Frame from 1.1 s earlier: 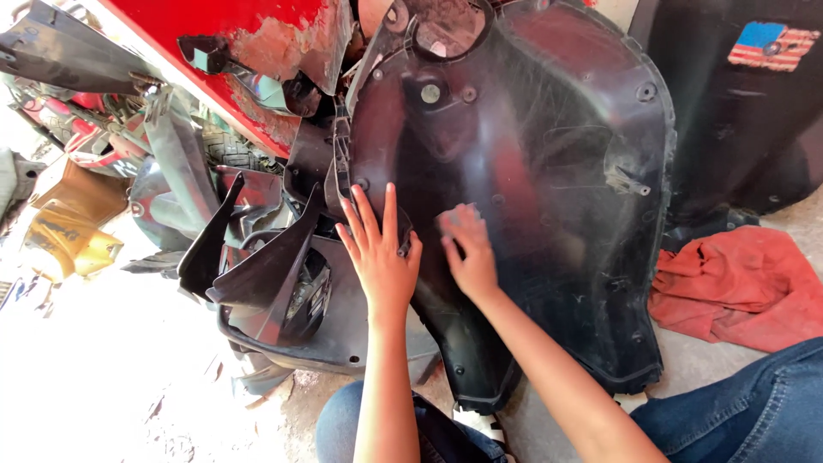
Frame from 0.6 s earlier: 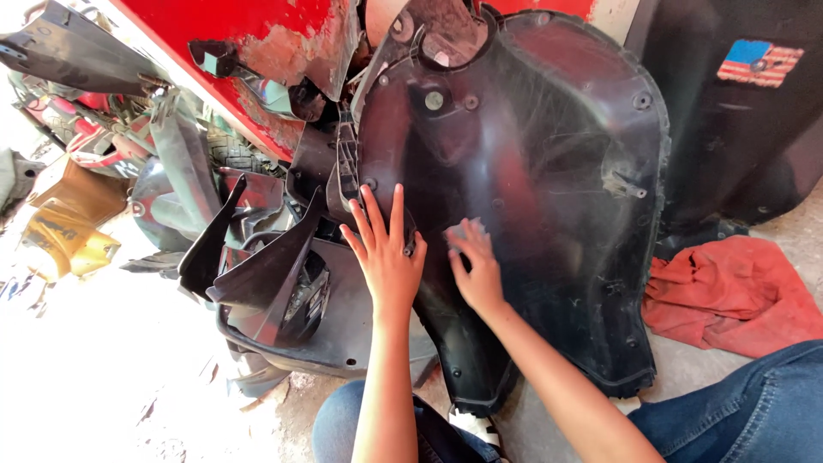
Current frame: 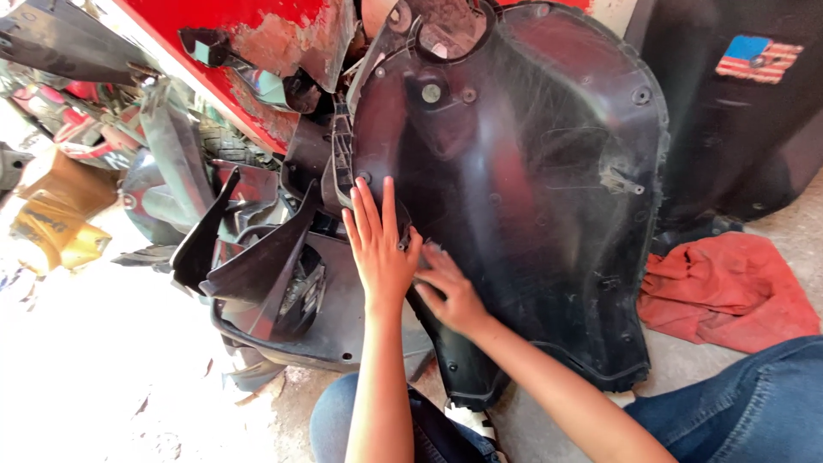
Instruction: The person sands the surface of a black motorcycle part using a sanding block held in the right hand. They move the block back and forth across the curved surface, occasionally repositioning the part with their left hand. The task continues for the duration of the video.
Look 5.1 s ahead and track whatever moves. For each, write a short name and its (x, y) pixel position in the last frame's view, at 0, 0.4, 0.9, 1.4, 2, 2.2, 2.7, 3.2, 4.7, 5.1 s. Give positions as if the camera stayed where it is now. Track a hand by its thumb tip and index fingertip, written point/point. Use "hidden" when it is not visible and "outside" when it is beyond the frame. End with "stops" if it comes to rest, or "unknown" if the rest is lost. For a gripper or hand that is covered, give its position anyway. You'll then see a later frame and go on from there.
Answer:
small grey sanding pad: (430, 257) (437, 252) (466, 246) (442, 261) (465, 255) (437, 282) (467, 267) (472, 275) (479, 293) (488, 283)
right hand: (421, 286)/(416, 271) (429, 281)/(423, 261) (457, 262)/(454, 241) (435, 285)/(430, 264) (457, 271)/(454, 249) (430, 306)/(426, 282) (457, 287)/(453, 274) (463, 291)/(462, 269) (470, 306)/(472, 285) (477, 295)/(478, 273)

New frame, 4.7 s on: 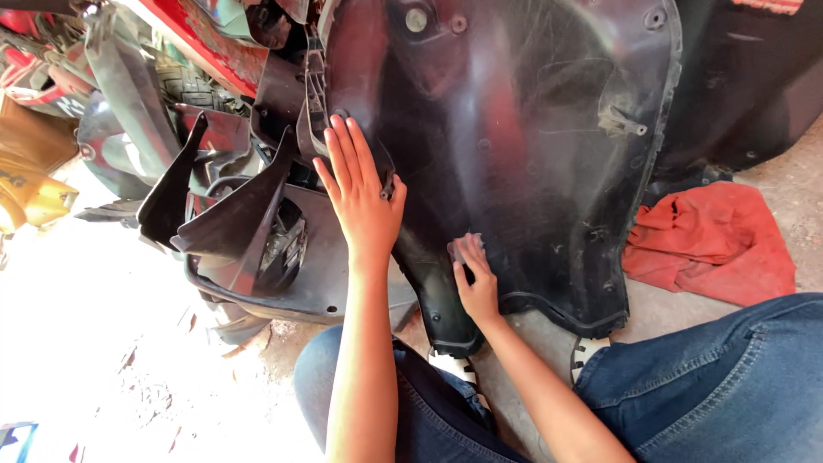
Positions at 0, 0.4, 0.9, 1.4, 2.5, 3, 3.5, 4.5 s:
small grey sanding pad: (465, 248) (475, 238) (447, 268) (468, 266) (475, 285) (469, 295) (466, 306) (469, 307)
right hand: (457, 262)/(459, 240) (464, 251)/(465, 227) (442, 288)/(442, 264) (458, 285)/(457, 265) (467, 303)/(462, 295) (461, 311)/(463, 289) (464, 324)/(466, 303) (462, 322)/(468, 301)

